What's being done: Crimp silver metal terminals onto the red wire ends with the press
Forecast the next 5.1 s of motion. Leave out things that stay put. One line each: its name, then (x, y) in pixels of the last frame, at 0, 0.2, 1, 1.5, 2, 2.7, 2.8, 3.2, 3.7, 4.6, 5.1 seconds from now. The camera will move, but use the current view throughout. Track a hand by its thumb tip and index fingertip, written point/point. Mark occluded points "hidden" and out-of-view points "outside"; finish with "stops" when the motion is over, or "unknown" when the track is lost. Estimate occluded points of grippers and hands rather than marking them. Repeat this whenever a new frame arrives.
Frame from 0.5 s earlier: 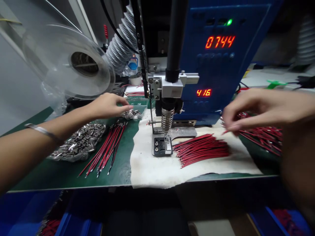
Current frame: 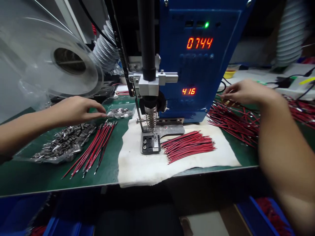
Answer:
short red wire: hidden hidden hidden hidden (179, 144) (171, 136) stops
silver metal terminal: hidden hidden hidden (68, 143) (99, 140) (152, 135) stops
right hand: (221, 98)/(223, 100) (217, 103)/(217, 105) (191, 123)/(191, 123) (172, 142)/(170, 143) (173, 142)/(172, 143) (168, 134)/(163, 134) (166, 136)/(162, 135) (161, 137)/(161, 136) stops

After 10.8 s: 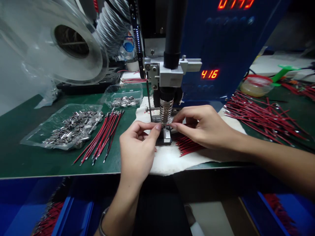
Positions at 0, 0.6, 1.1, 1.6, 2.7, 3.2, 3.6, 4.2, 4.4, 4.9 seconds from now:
right hand: (175, 125)/(174, 127) (175, 126)/(174, 127) (175, 126)/(173, 126) (176, 128)/(173, 127) (192, 127)/(186, 128) (186, 127)/(180, 130) (176, 128)/(170, 128) (178, 128)/(170, 128) stops

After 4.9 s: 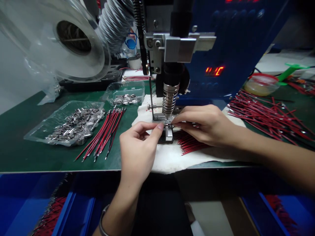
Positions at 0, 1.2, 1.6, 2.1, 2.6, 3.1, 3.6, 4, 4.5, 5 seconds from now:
short red wire: (185, 124) (185, 124) (185, 124) (185, 124) (186, 124) (189, 124) (195, 124) (205, 127) (204, 137) (205, 141)
silver metal terminal: (165, 124) (165, 124) (165, 124) (166, 124) (167, 124) (172, 124) (173, 123) (183, 124) (184, 143) (186, 150)
left hand: (164, 124)/(161, 128) (160, 124)/(159, 127) (160, 123)/(159, 126) (160, 123)/(159, 129) (159, 123)/(158, 128) (152, 119)/(154, 130) (151, 117)/(153, 132) (153, 117)/(154, 133) (152, 116)/(149, 132) (152, 117)/(151, 132)
right hand: (181, 125)/(173, 125) (181, 126)/(174, 126) (181, 126)/(174, 126) (182, 126)/(174, 127) (182, 127)/(176, 128) (183, 126)/(181, 126) (187, 126)/(185, 125) (196, 126)/(198, 126) (196, 142)/(199, 143) (195, 146)/(199, 145)

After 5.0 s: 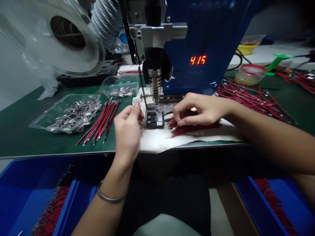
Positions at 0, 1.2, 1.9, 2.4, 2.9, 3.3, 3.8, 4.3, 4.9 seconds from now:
short red wire: (188, 121) (188, 126) (188, 126) (182, 124) (174, 110) (171, 110) (169, 109) (172, 108) (175, 118)
silver metal terminal: (173, 130) (173, 134) (173, 134) (167, 132) (157, 113) (155, 111) (152, 109) (155, 109) (151, 120)
left hand: (142, 102)/(141, 116) (142, 101)/(143, 118) (142, 102)/(144, 117) (138, 104)/(141, 119) (138, 104)/(142, 120) (144, 105)/(144, 116) (149, 108)/(148, 114) (151, 110)/(150, 114) (176, 128)/(180, 134)
right hand: (180, 126)/(184, 126) (179, 130)/(183, 130) (179, 128)/(183, 128) (177, 127)/(177, 129) (169, 110)/(169, 114) (166, 109)/(165, 111) (164, 110)/(162, 113) (168, 108)/(164, 110) (169, 117)/(163, 116)

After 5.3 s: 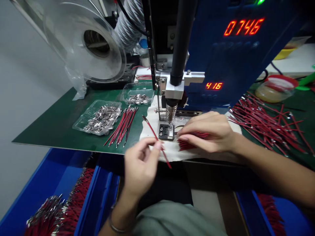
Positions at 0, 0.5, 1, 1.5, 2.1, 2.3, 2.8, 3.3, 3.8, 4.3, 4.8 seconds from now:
short red wire: (157, 142) (123, 123) hidden hidden hidden hidden hidden hidden hidden hidden hidden
silver metal terminal: hidden hidden hidden (105, 122) (124, 114) (148, 119) (162, 123) (161, 120) (164, 124) stops
left hand: (159, 143)/(159, 143) (128, 123)/(124, 123) (105, 119)/(98, 118) (107, 123)/(102, 124) (121, 117)/(118, 114) (148, 120)/(147, 118) (162, 123)/(161, 123) (162, 120)/(160, 120) (164, 123)/(163, 123) stops
right hand: (184, 139)/(180, 139) (188, 132)/(188, 134) (193, 133)/(189, 133) (193, 132)/(190, 134) (188, 137)/(183, 137) (188, 137)/(183, 137) (187, 135)/(183, 135) (187, 134)/(183, 135) (187, 135)/(182, 135) stops

